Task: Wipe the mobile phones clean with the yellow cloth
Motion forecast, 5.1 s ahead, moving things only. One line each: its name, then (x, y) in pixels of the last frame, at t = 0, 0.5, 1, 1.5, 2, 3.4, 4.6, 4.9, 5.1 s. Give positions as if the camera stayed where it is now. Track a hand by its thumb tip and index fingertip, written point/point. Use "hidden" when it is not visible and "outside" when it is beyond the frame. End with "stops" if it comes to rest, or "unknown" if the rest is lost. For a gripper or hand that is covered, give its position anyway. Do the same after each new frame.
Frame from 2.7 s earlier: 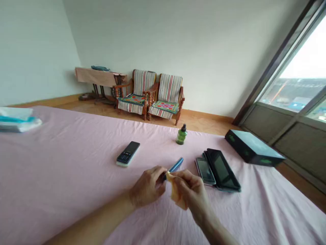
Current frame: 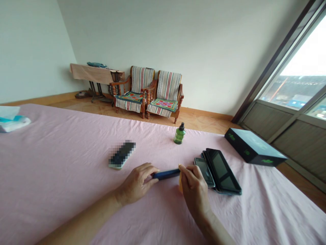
blue keypad mobile phone: (166, 174) (165, 173) (160, 169) (161, 175) (164, 173) (164, 173) (165, 173) (165, 173) (164, 171)
yellow cloth: (180, 182) (175, 183) (174, 184) (177, 184) (176, 181) (171, 183) (174, 186) stops
left hand: (157, 178)/(161, 175) (157, 176)/(169, 170) (157, 179)/(163, 161) (158, 175)/(161, 174) (157, 174)/(168, 167) (159, 173)/(169, 167) (159, 174)/(170, 167) (159, 175)/(168, 168) (158, 173)/(165, 166)
right hand: (184, 172)/(178, 165) (179, 175)/(172, 171) (177, 176)/(171, 173) (181, 174)/(175, 171) (181, 172)/(175, 167) (178, 173)/(172, 166) (178, 174)/(171, 174) (177, 175)/(170, 178) (176, 171)/(170, 172)

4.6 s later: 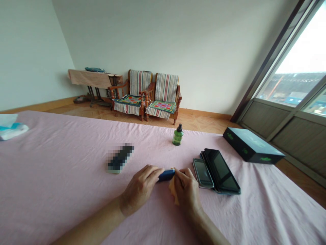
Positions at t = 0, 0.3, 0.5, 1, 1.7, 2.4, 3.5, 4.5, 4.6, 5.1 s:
blue keypad mobile phone: (164, 176) (163, 175) (162, 173) (162, 180) (158, 174) (161, 182) (167, 183) (168, 186) (168, 182) (163, 176)
yellow cloth: (173, 189) (172, 190) (172, 189) (178, 180) (154, 185) (172, 185) (173, 181) (171, 178) (177, 181) (173, 181)
left hand: (157, 177)/(168, 170) (158, 177)/(166, 170) (157, 175)/(162, 169) (163, 174)/(165, 168) (157, 169)/(159, 168) (161, 190)/(170, 171) (163, 191)/(168, 172) (167, 204)/(182, 202) (163, 192)/(172, 186) (160, 182)/(164, 175)
right hand: (177, 176)/(169, 176) (176, 176)/(169, 180) (174, 173)/(169, 175) (183, 173)/(178, 162) (160, 198)/(151, 184) (176, 176)/(170, 168) (175, 174)/(169, 169) (173, 175)/(167, 175) (178, 172)/(173, 169) (178, 185)/(171, 173)

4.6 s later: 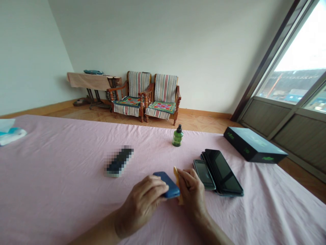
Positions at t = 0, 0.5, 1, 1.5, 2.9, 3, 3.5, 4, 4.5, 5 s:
blue keypad mobile phone: (168, 185) (163, 179) (163, 176) (164, 176) (163, 180) (163, 180) (164, 179) (163, 181) (161, 179) (168, 195)
yellow cloth: (178, 184) (173, 184) (165, 185) (163, 187) (175, 182) (172, 183) (161, 188) (171, 199) (173, 205) (177, 191)
left hand: (163, 196)/(172, 190) (160, 186)/(163, 179) (160, 185)/(163, 179) (159, 185)/(163, 179) (161, 189)/(165, 182) (161, 189)/(166, 182) (161, 191)/(163, 179) (157, 185)/(161, 180) (154, 181)/(157, 176) (156, 218)/(168, 208)
right hand: (179, 174)/(173, 172) (178, 188)/(171, 176) (168, 198)/(163, 182) (170, 198)/(161, 182) (181, 188)/(172, 180) (180, 188)/(171, 178) (164, 203)/(153, 191) (176, 185)/(168, 176) (173, 184)/(165, 183) (179, 180)/(173, 178)

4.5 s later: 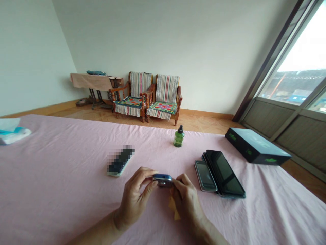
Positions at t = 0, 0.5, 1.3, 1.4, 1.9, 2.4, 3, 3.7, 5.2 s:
blue keypad mobile phone: (162, 180) (170, 195) (167, 196) (168, 196) (168, 196) (167, 198) (166, 200) (169, 190) (170, 197)
yellow cloth: (174, 206) (178, 191) (174, 199) (174, 190) (175, 208) (169, 185) (169, 192) (159, 207) (174, 230)
left hand: (155, 181)/(159, 176) (157, 218)/(169, 208) (166, 224)/(167, 170) (166, 223)/(167, 170) (167, 225)/(167, 169) (168, 227)/(165, 166) (168, 226)/(164, 164) (164, 222)/(165, 166) (167, 226)/(166, 166)
right hand: (174, 185)/(166, 183) (181, 181)/(174, 178) (177, 191)/(167, 187) (178, 183)/(168, 180) (178, 202)/(167, 197) (170, 176)/(162, 177) (169, 186)/(162, 186) (166, 216)/(154, 218) (177, 231)/(166, 222)

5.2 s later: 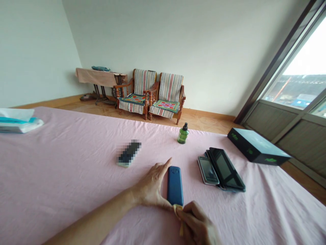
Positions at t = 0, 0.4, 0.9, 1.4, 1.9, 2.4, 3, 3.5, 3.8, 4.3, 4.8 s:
blue keypad mobile phone: (175, 186) (175, 186) (173, 189) (175, 180) (174, 187) (175, 186) (174, 188) (176, 185) (176, 186) (171, 180) (168, 176)
yellow cloth: (179, 214) (179, 168) (167, 171) (166, 198) (174, 166) (181, 193) (172, 165) (178, 201) (182, 183) (182, 187) (175, 159)
left hand: (172, 211)/(172, 158) (173, 212)/(170, 156) (172, 212)/(170, 155) (170, 206)/(170, 156) (173, 212)/(170, 156) (172, 211)/(171, 156) (172, 210)/(170, 156) (172, 208)/(171, 157) (175, 207)/(177, 174) (176, 195)/(177, 170) (166, 187)/(177, 173)
right hand: (182, 215)/(172, 208) (183, 170)/(175, 167) (172, 176)/(164, 175) (176, 200)/(164, 206) (181, 171)/(171, 167) (185, 202)/(176, 190) (176, 169)/(166, 168) (183, 207)/(171, 204) (185, 183)/(178, 182) (180, 174)/(174, 171) (179, 162)/(172, 158)

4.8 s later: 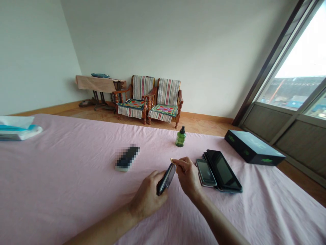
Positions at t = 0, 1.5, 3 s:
blue keypad mobile phone: (166, 179) (170, 188) (170, 189)
yellow cloth: (173, 162) (177, 189) (173, 196)
left hand: (164, 191)/(174, 176) (170, 214)/(170, 163) (169, 218)/(170, 164)
right hand: (177, 165)/(170, 161) (184, 194)/(174, 191) (182, 205)/(169, 203)

